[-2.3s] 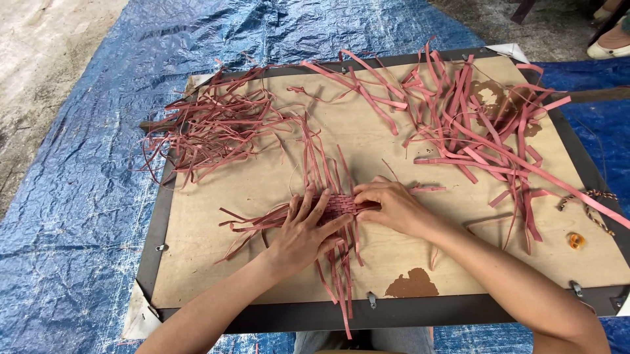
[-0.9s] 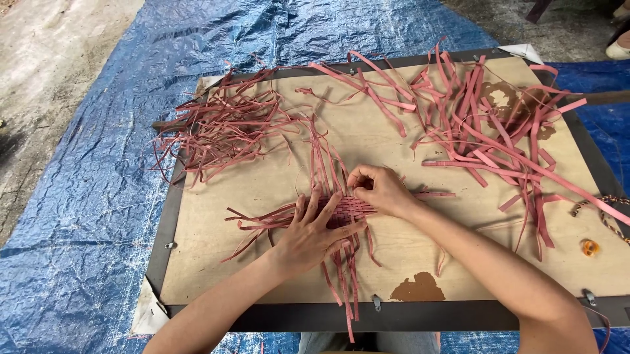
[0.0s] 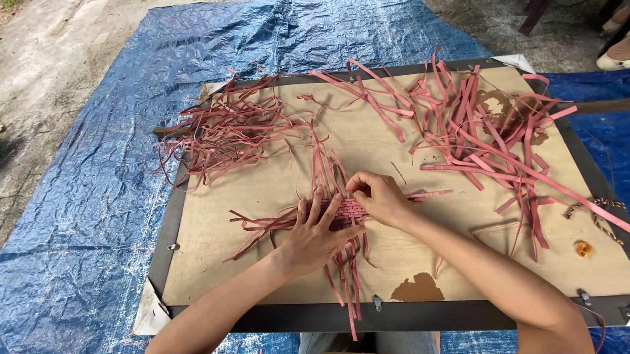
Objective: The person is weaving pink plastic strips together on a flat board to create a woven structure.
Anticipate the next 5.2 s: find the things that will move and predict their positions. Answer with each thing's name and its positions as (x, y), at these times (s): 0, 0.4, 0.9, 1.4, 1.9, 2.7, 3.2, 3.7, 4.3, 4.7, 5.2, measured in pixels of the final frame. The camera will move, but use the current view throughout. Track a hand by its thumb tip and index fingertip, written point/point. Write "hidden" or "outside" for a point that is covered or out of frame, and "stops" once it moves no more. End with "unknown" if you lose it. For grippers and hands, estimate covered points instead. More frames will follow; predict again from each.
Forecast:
right hand: (356, 194)/(347, 189) (357, 196)/(352, 181) (349, 197)/(342, 187) (354, 193)/(344, 188) (349, 196)/(343, 197) (360, 197)/(356, 200) (357, 197)/(352, 199) (358, 200)/(353, 197) (357, 200)/(354, 201) (351, 196)/(348, 193) (348, 193)/(341, 192)

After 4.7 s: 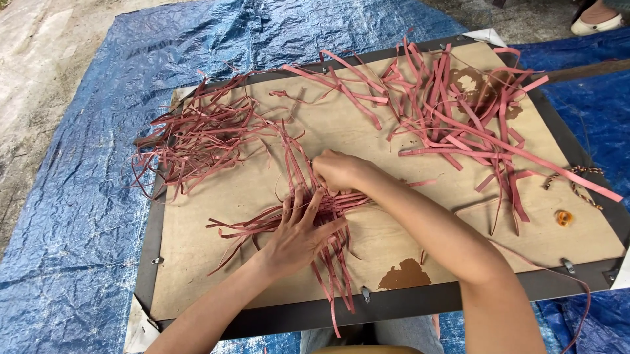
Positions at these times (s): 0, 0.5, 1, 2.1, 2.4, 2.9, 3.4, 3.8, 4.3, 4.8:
right hand: (333, 189)/(330, 186) (328, 187)/(321, 187) (329, 187)/(323, 192) (334, 190)/(328, 195) (334, 182)/(338, 196) (337, 198)/(337, 199) (329, 193)/(327, 187) (335, 192)/(323, 188) (332, 198)/(322, 190) (323, 193)/(314, 164)

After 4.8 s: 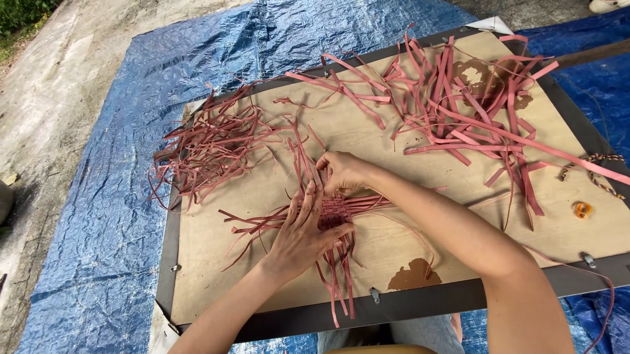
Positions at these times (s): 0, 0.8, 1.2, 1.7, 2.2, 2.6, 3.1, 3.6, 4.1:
right hand: (328, 194)/(319, 167) (327, 195)/(315, 183) (333, 187)/(324, 188) (321, 180)/(319, 182) (324, 191)/(320, 187) (323, 187)/(327, 184) (316, 196)/(315, 191) (314, 194)/(313, 190) (313, 195)/(306, 184)

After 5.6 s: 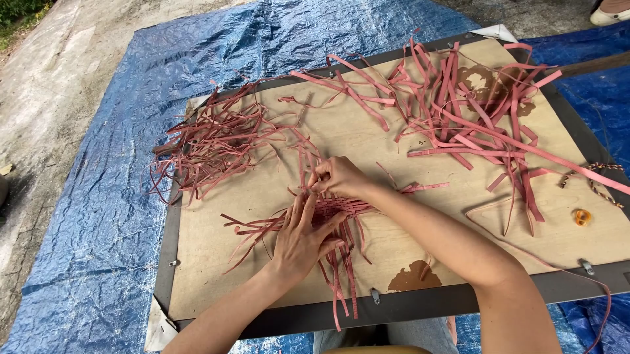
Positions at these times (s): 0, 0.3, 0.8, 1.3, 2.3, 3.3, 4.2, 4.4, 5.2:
left hand: (344, 242)/(345, 213) (344, 242)/(339, 210) (343, 242)/(336, 207) (346, 243)/(331, 215) (344, 242)/(332, 206) stops
right hand: (309, 191)/(312, 189) (318, 190)/(308, 193) (322, 196)/(321, 194) (311, 196)/(301, 194) (308, 199)/(298, 189) (305, 194)/(297, 193) (308, 190)/(301, 192) stops

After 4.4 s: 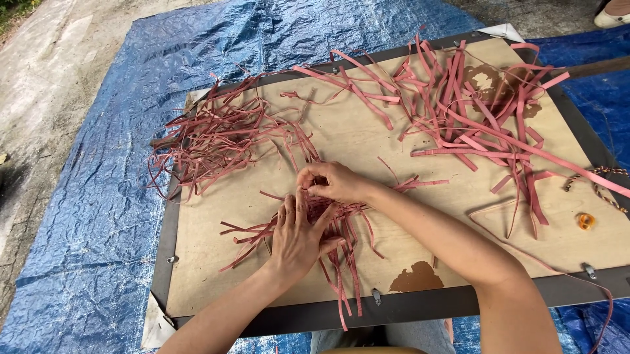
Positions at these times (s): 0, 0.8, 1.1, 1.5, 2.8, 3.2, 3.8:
left hand: (345, 240)/(334, 202) (345, 241)/(333, 205) (343, 242)/(331, 202) (344, 241)/(329, 203) (346, 242)/(320, 196) (348, 241)/(320, 201) (345, 243)/(314, 201)
right hand: (309, 191)/(300, 185) (308, 187)/(303, 186) (314, 186)/(309, 175) (337, 190)/(331, 184) (356, 210)/(353, 205) (361, 215)/(353, 205) (355, 212)/(340, 199)

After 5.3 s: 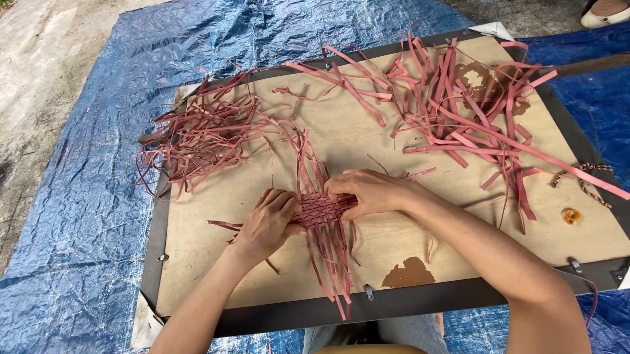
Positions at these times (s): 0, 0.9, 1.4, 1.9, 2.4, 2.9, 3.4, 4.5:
pink woven strip piece: (318, 209) (320, 210) (318, 212) (319, 213) (321, 211) (321, 210) (331, 210) (333, 190)
left hand: (305, 233)/(296, 214) (305, 234)/(303, 200) (306, 233)/(302, 200) (301, 229)/(300, 202) (297, 227)/(300, 209) (309, 238)/(302, 206) (307, 211)/(318, 198) (308, 231)/(304, 229)
right hand: (340, 221)/(329, 203) (349, 219)/(338, 201) (347, 219)/(336, 206) (349, 218)/(328, 200) (348, 217)/(329, 196) (346, 221)/(329, 195) (358, 227)/(346, 208) (335, 221)/(355, 218)

